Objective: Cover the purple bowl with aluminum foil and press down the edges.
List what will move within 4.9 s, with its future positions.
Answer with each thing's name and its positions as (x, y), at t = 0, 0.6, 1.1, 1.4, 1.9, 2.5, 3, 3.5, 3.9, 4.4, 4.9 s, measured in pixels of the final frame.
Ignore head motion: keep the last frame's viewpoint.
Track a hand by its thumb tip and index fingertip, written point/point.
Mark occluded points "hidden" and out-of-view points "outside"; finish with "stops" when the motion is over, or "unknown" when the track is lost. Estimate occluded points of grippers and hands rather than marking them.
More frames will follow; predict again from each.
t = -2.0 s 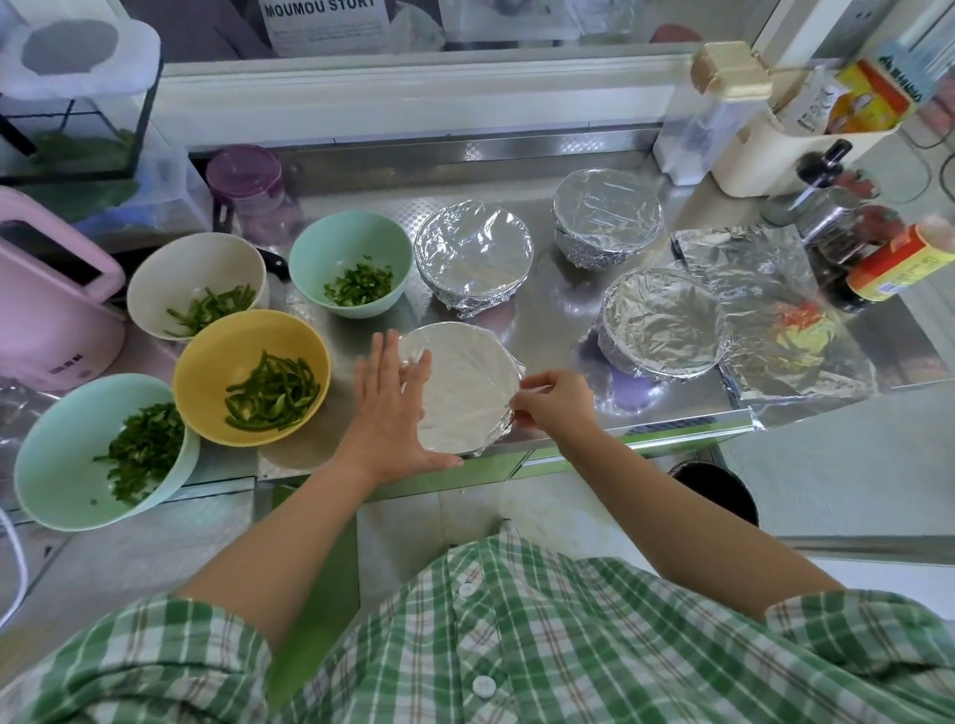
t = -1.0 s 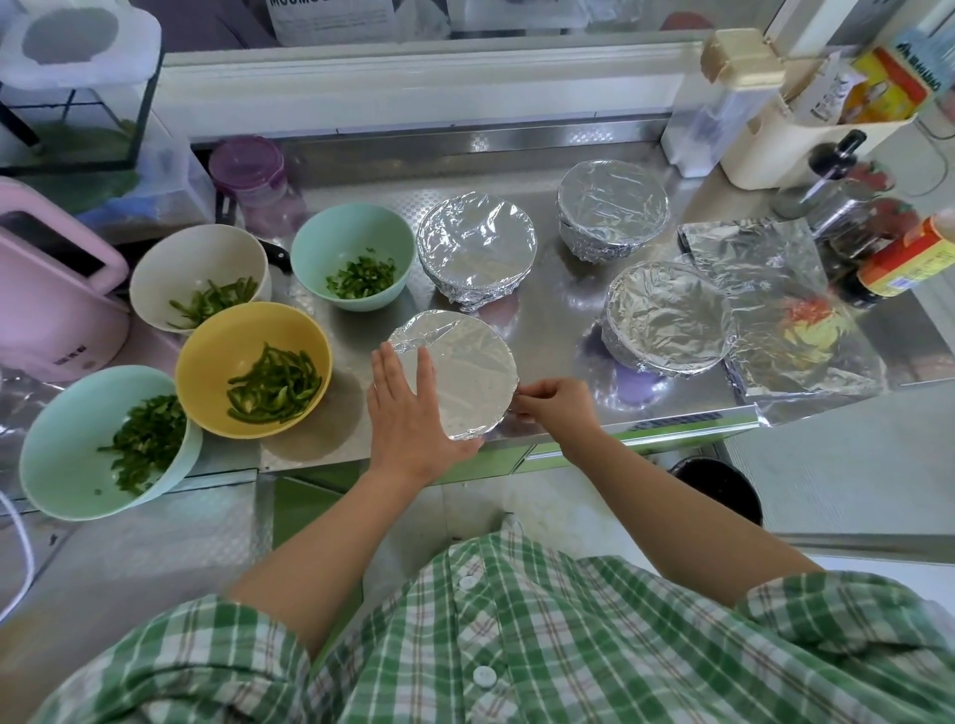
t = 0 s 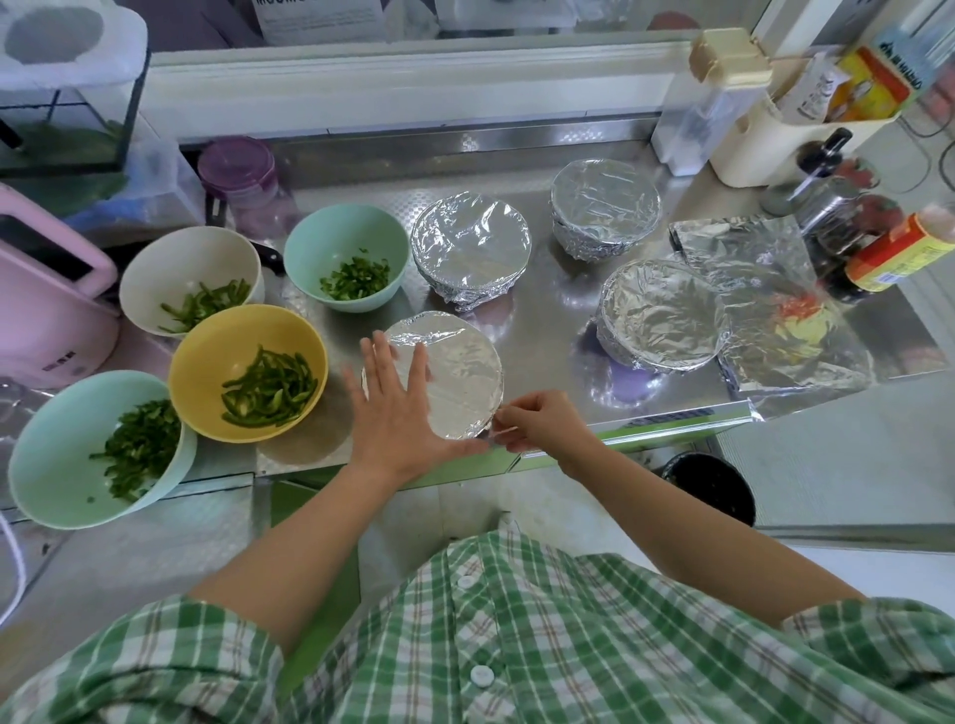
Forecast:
purple bowl covered with smooth foil: (436, 376) (431, 379) (432, 380) (432, 381) (416, 385) (412, 379) (411, 373) (415, 371) (431, 371) stops
left hand: (493, 435)/(411, 339) (477, 439)/(413, 347) (477, 438)/(418, 345) (484, 444)/(422, 344) (460, 447)/(417, 356) (444, 442)/(398, 351) (444, 435)/(394, 345) (447, 436)/(402, 345) (485, 428)/(417, 336) (485, 423)/(412, 334) (471, 445)/(424, 328)
right hand: (502, 416)/(499, 419) (494, 402)/(491, 396) (504, 386)/(489, 408) (495, 393)/(484, 418) (483, 394)/(477, 364) (473, 404)/(474, 397) (474, 370)/(474, 387) (475, 377)/(476, 384) (492, 390)/(503, 396) (487, 405)/(486, 399) (492, 415)/(480, 419)

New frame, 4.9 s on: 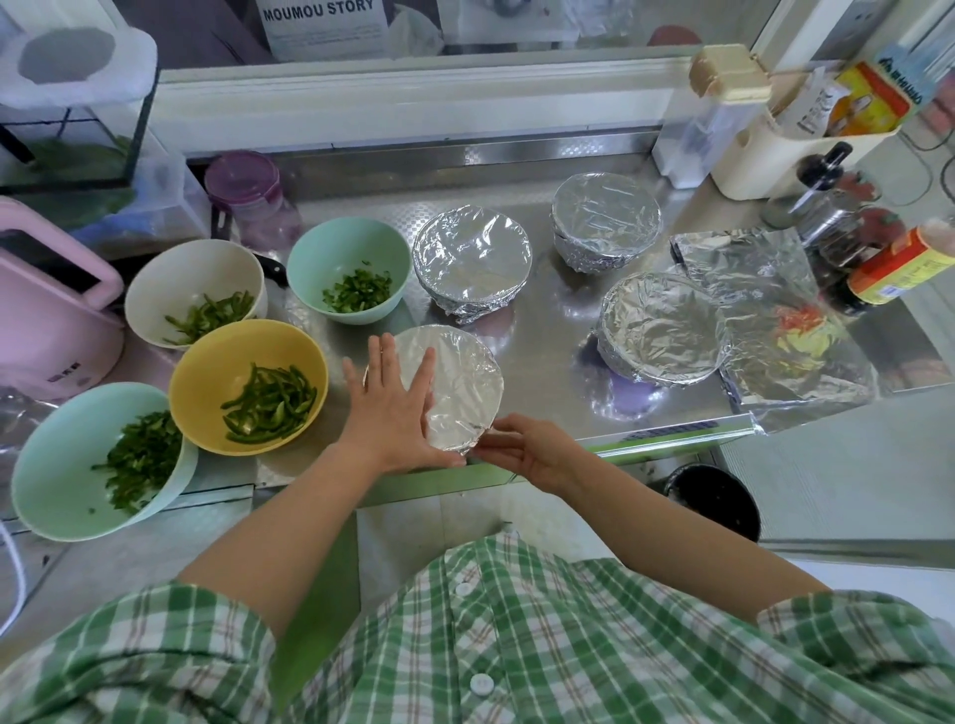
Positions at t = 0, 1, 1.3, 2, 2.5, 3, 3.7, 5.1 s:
purple bowl covered with smooth foil: (434, 388) (431, 387) (433, 387) (456, 398) (476, 376) (480, 365) (462, 354) (547, 354)
left hand: (471, 458)/(425, 341) (489, 438)/(422, 352) (490, 440)/(422, 358) (392, 392)/(401, 411) (406, 352)/(433, 358) (423, 349)/(441, 360) (410, 351)/(427, 359) (498, 360)/(502, 368)
right hand: (492, 427)/(480, 431) (479, 421)/(473, 420) (492, 406)/(482, 412) (523, 392)/(489, 407) (550, 363)/(509, 365) (559, 346)/(520, 352) (514, 381)/(507, 379) (619, 389)/(612, 389)

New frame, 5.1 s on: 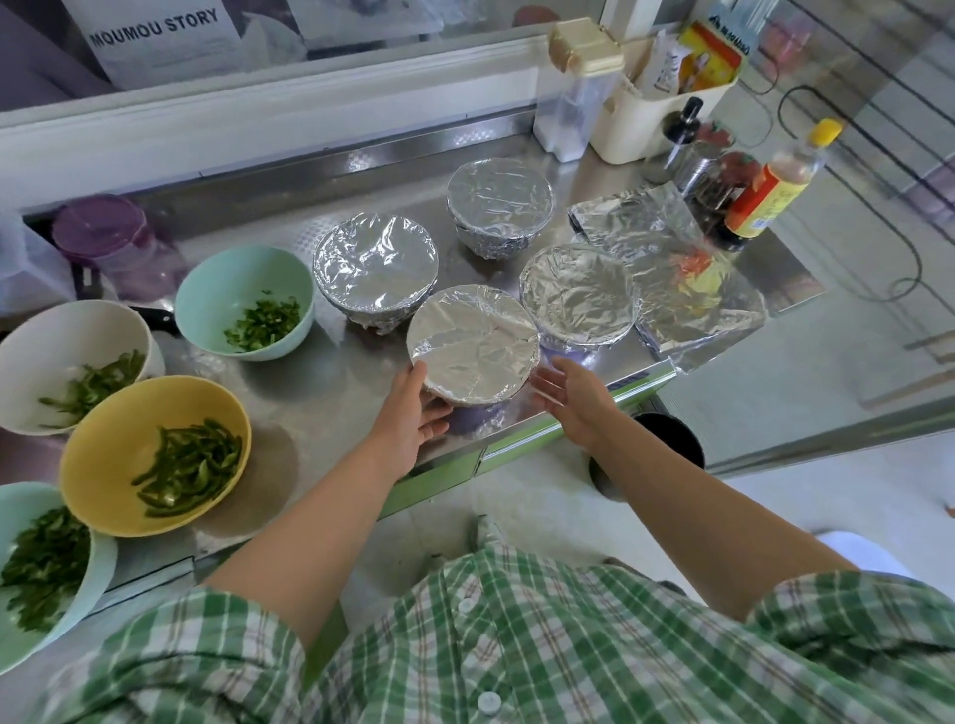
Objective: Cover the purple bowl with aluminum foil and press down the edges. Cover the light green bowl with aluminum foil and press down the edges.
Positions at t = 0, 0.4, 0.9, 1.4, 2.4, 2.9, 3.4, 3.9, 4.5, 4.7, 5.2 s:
purple bowl covered with smooth foil: (473, 346) (472, 348) (472, 349) (472, 348) (493, 313) (493, 308) (486, 277) stops
bowl covered with shiny foil: (375, 267) (379, 262) (386, 253) (413, 238) (412, 231) (407, 232) (393, 216) stops
purple bowl covered with wrinkled foil: (579, 297) (579, 297) (579, 297) (579, 297) (593, 267) (596, 257) stops
small light green bowl of chopped peppers: (245, 302) (245, 302) (245, 302) (245, 302) (245, 302) (245, 302) (245, 302) (245, 302) (301, 321) (360, 354) (394, 378)
left hand: (425, 363)/(434, 370) (376, 318)/(378, 318) (370, 306)/(350, 299) (400, 296)/(402, 305) (456, 298)/(477, 324) (420, 277)/(436, 324) (414, 266)/(417, 290) (284, 334)/(300, 356) (295, 369)/(318, 375) (329, 397)/(347, 406) (354, 397)/(329, 378)
right hand: (549, 364)/(542, 366) (553, 325)/(540, 343) (529, 328)/(507, 358) (546, 318)/(523, 349) (584, 283)/(563, 303) (559, 286)/(528, 319) (553, 264)/(526, 285) (455, 362)/(465, 355) (444, 355)/(449, 355) (441, 328)/(429, 349) (459, 366)/(443, 385)

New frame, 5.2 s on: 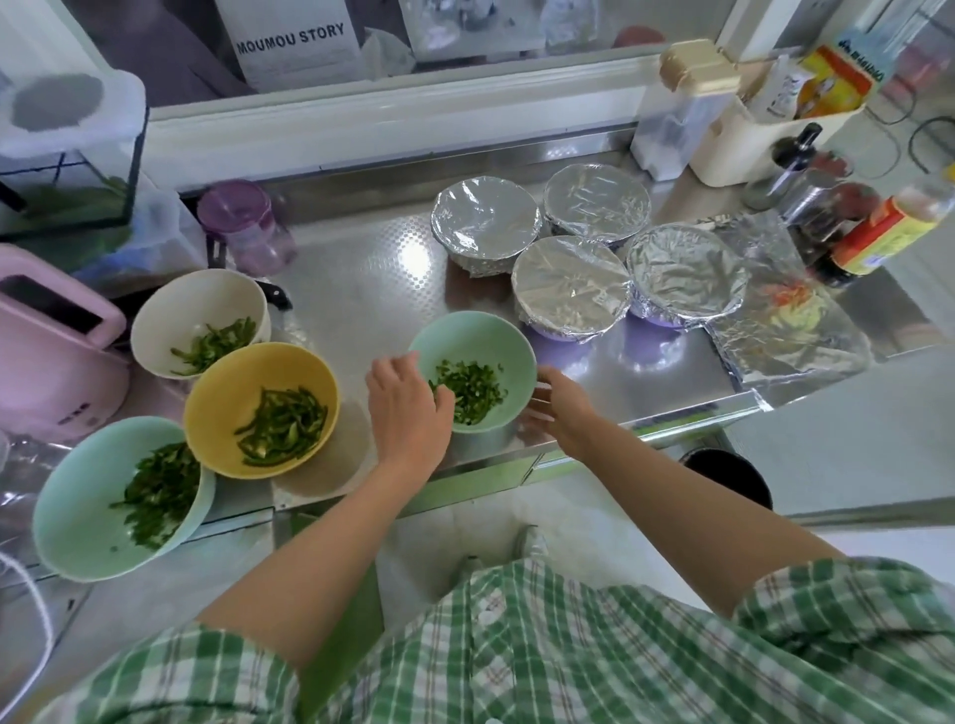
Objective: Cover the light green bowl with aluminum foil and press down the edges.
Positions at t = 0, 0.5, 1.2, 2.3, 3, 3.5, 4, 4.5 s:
sheet of aluminum foil: (776, 303) (776, 303) (775, 283) (781, 277) (806, 253) (804, 256) (866, 279) (855, 320)
left hand: (438, 383)/(416, 362) (683, 371)/(693, 377) (751, 369)/(756, 368) (777, 367)/(760, 347) (803, 352)/(790, 334) (794, 324)/(803, 308) (867, 321)/(794, 297) (772, 293)/(778, 298)
right hand: (536, 369)/(518, 385) (740, 377)/(726, 370) (839, 351)/(843, 343) (851, 342)/(856, 348) (852, 305)/(881, 314) (869, 306)/(859, 310) (897, 326)/(904, 325) (891, 385)/(900, 378)

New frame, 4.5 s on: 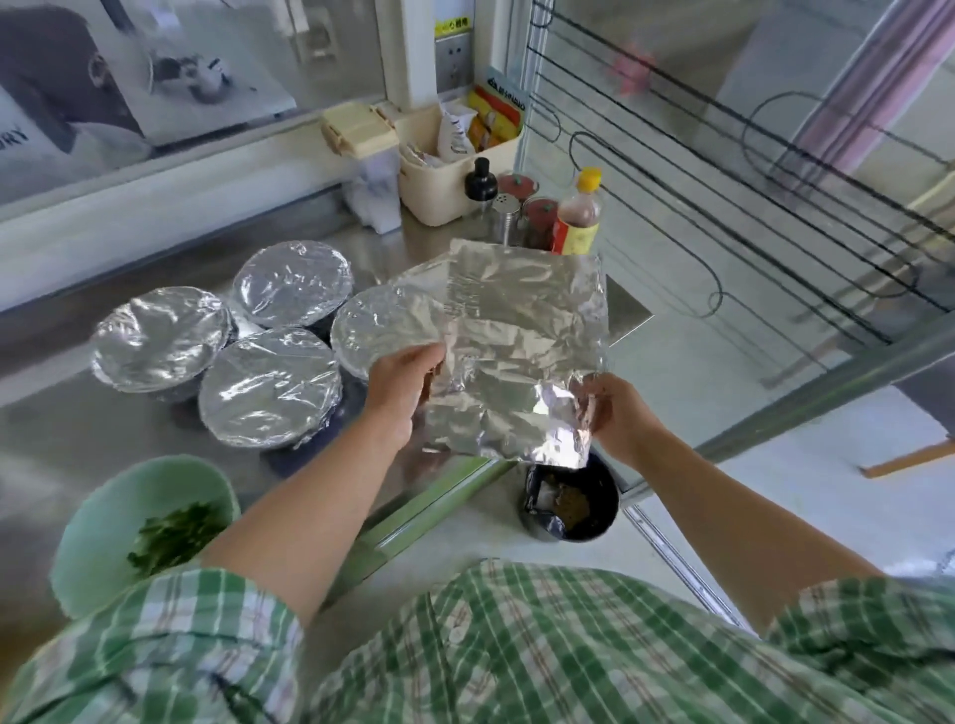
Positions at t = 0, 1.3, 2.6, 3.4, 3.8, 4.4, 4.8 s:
small light green bowl of chopped peppers: (145, 533) hidden hidden (140, 571) stops
sheet of aluminum foil: (518, 351) (126, 560) (76, 623) (91, 594) stops
left hand: (443, 347)/(443, 353) (38, 583)/(49, 599) (169, 649)/(44, 574) (149, 673)/(29, 575) (88, 673)/(37, 582) (168, 644)/(36, 572) (146, 664)/(31, 585)
right hand: (581, 392)/(579, 387) (203, 493)/(209, 507) (88, 567)/(71, 510) (154, 551)/(163, 494) (140, 513)/(174, 486) (131, 536)/(130, 491) (149, 507)/(144, 502)

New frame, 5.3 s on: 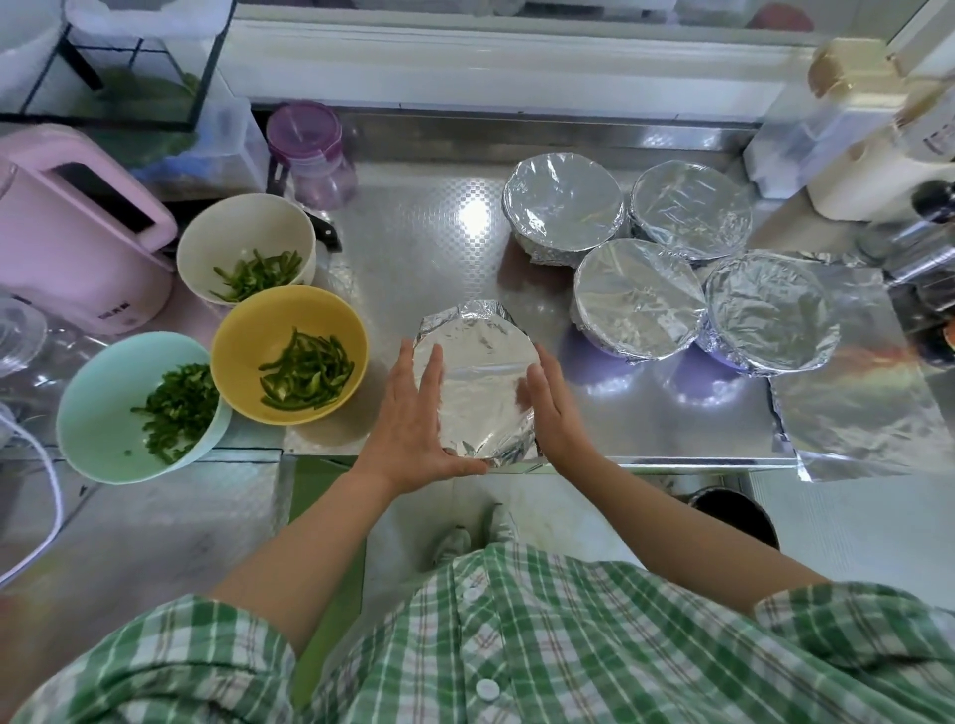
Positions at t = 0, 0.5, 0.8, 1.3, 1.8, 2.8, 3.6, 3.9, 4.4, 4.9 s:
left hand: (498, 461)/(439, 344) (495, 462)/(433, 344) (501, 454)/(431, 346) (501, 459)/(433, 347) (511, 476)/(435, 354) (474, 445)/(403, 346) (502, 450)/(441, 341) (518, 445)/(437, 350) (516, 432)/(432, 332) (492, 450)/(433, 324)
right hand: (532, 363)/(521, 344) (557, 341)/(583, 319) (513, 375)/(563, 363) (554, 370)/(528, 374) (490, 341)/(478, 308) (527, 333)/(520, 340) (499, 328)/(491, 323) (514, 354)/(524, 323) (548, 381)/(564, 342) (494, 446)/(561, 349)

